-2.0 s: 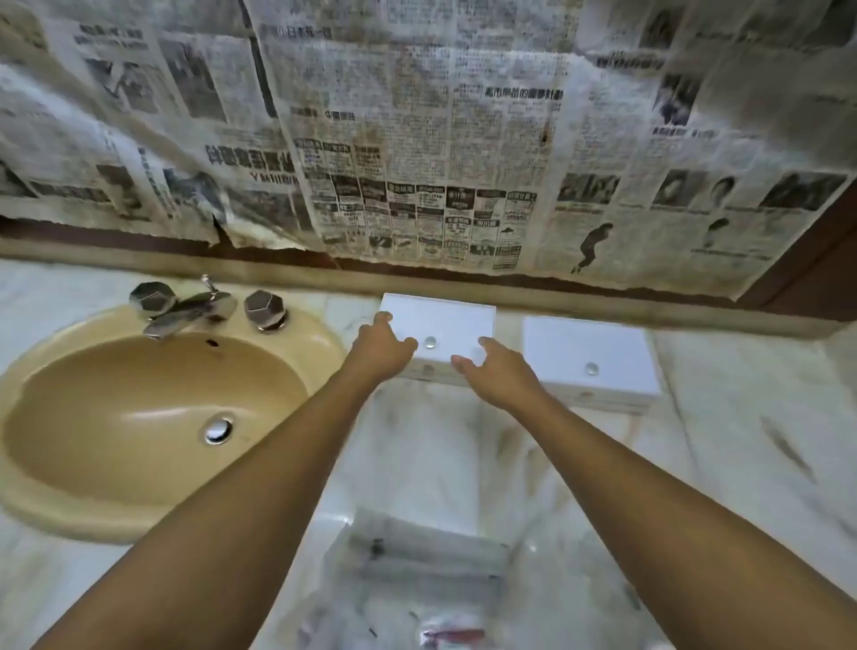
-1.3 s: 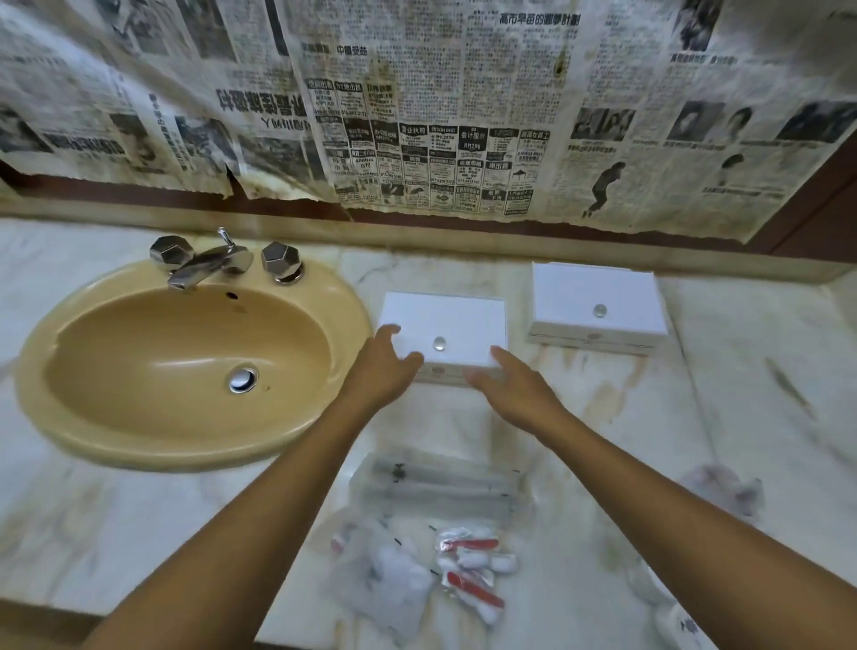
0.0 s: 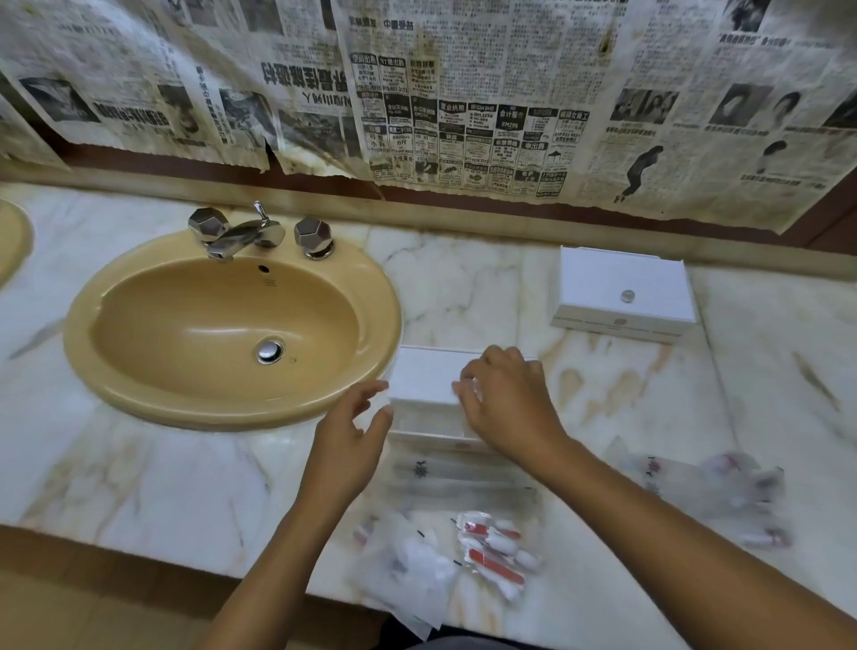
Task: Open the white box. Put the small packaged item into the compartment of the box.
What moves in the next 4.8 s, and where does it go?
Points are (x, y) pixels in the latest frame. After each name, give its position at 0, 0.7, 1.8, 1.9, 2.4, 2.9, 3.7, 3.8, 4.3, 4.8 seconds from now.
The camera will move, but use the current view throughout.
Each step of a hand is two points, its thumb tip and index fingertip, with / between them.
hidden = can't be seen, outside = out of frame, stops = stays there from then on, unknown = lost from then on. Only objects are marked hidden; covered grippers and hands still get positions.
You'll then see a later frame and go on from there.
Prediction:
frosted sachet with white contents: (406, 570) (406, 570) (400, 530) (400, 531) (417, 416) (413, 421) (409, 407) (419, 418) stops
left hand: (385, 404)/(390, 385) (417, 327)/(413, 338) (399, 388)/(401, 349) (397, 387)/(403, 348) (388, 381)/(407, 350) stops
right hand: (459, 380)/(464, 380) (487, 283)/(487, 273) (422, 567)/(418, 548) (419, 553)/(415, 537) (451, 428)/(447, 425) (464, 437)/(451, 444) (382, 435)/(408, 427) (389, 453)/(396, 434) (417, 585)/(401, 519) (409, 548)/(409, 526)

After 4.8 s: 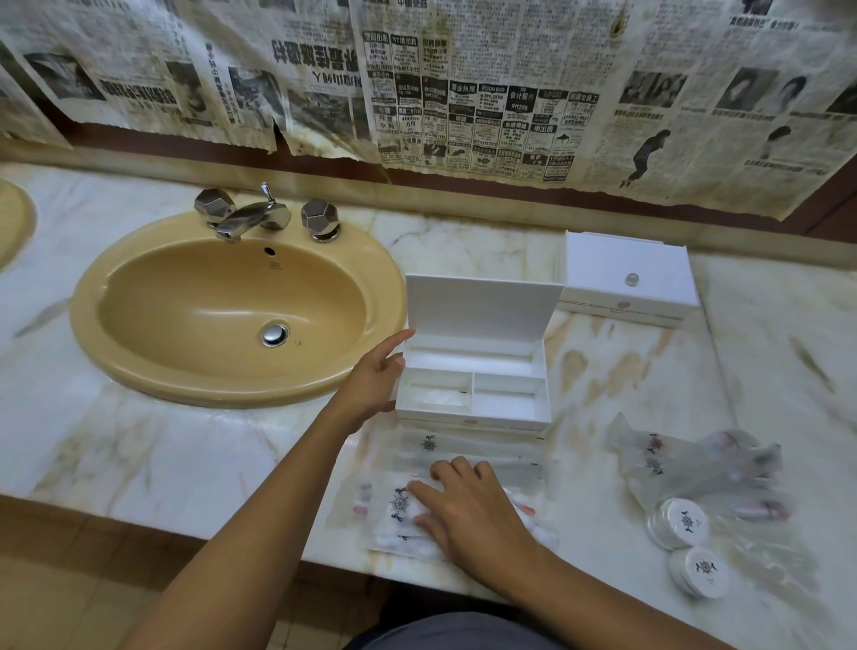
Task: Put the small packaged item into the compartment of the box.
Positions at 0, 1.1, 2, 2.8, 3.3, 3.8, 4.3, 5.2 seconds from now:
frosted sachet with black crest: (404, 505) (414, 483) (429, 386) (433, 386) (433, 386) (433, 386) (423, 378) (432, 382)
frosted sachet with black crest and cotton pads: (403, 543) (403, 543) (403, 543) (402, 538) (408, 502) (427, 501) stops
right hand: (419, 519)/(418, 499) (447, 519)/(442, 522) (449, 417)/(448, 422) (404, 568)/(377, 518) (417, 510)/(399, 476) (416, 436)/(416, 407) (386, 410)/(424, 399) (384, 416)/(425, 414)

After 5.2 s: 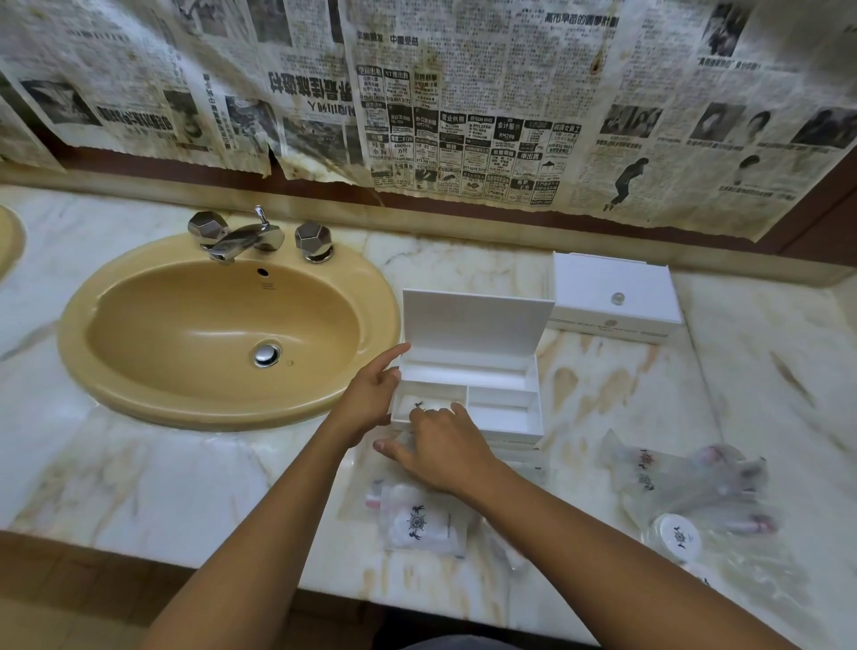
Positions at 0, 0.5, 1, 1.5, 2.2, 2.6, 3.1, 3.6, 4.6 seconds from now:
frosted sachet with black crest and cotton pads: (423, 523) (411, 520) (416, 513) (431, 404) (422, 404) (424, 405) (421, 403) (422, 405) (430, 409)
frosted sachet with red nail file and cotton: (387, 495) (387, 495) (387, 495) (387, 495) (387, 495) (387, 495) (387, 495) (387, 495) (391, 478)
right hand: (379, 438)/(420, 434) (410, 535)/(410, 504) (426, 503)/(407, 493) (441, 384)/(429, 384) (427, 423)/(441, 430) (410, 448)/(433, 439) (399, 427)/(431, 418) (394, 422)/(418, 411) (407, 499)/(403, 496)

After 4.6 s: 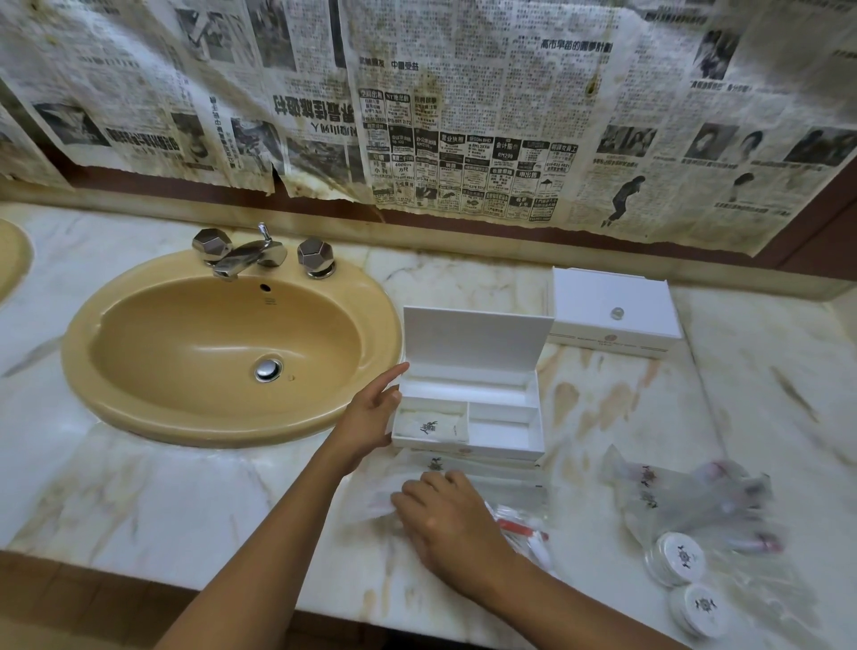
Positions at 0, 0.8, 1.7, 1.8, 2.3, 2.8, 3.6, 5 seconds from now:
frosted sachet with red nail file and cotton: (392, 496) (419, 421) (420, 417) (421, 417) (422, 417) (432, 422) (432, 422) hidden
frosted sachet with white pad: (433, 529) (433, 529) (433, 529) (433, 529) (433, 529) (415, 529) (408, 517) (418, 419)
right hand: (409, 517)/(404, 514) (437, 442)/(449, 450) (389, 448)/(428, 444) (382, 449)/(424, 444) (396, 447)/(407, 435) (419, 552)/(429, 538) (437, 536)/(437, 541) (399, 447)/(434, 430)

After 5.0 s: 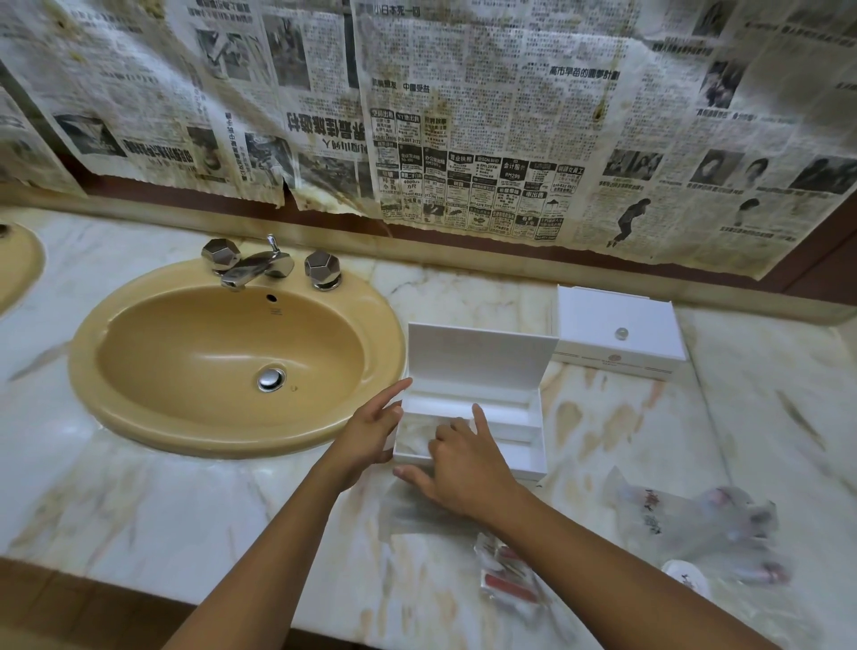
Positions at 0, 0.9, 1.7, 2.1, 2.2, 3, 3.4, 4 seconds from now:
small clear packet with red nail file: hidden hidden (517, 552) (509, 529) (520, 518) (484, 448) (488, 442) hidden
right hand: (400, 464)/(435, 447) (418, 466)/(423, 459) (509, 547)/(507, 522) (521, 541)/(512, 540) (526, 530)/(513, 525) (512, 450)/(505, 459) (480, 441)/(508, 473) (466, 449)/(496, 485)

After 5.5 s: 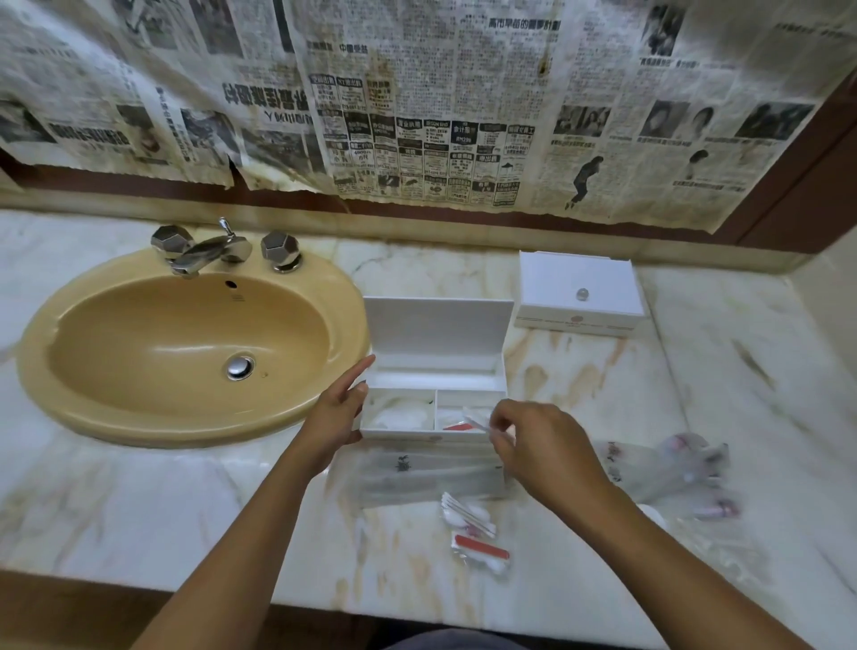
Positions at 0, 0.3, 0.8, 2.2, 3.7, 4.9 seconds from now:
small clear packet of cotton swabs: (478, 422) (457, 410) (452, 406) (469, 416) stops
small clear packet with red nail file: (481, 551) (481, 551) (481, 551) (473, 532) (458, 403) (467, 406)
right hand: (494, 422)/(490, 425) (472, 411)/(482, 412) (440, 409)/(468, 431) (481, 529)/(471, 526) (447, 411)/(461, 435) (475, 534)/(481, 529)

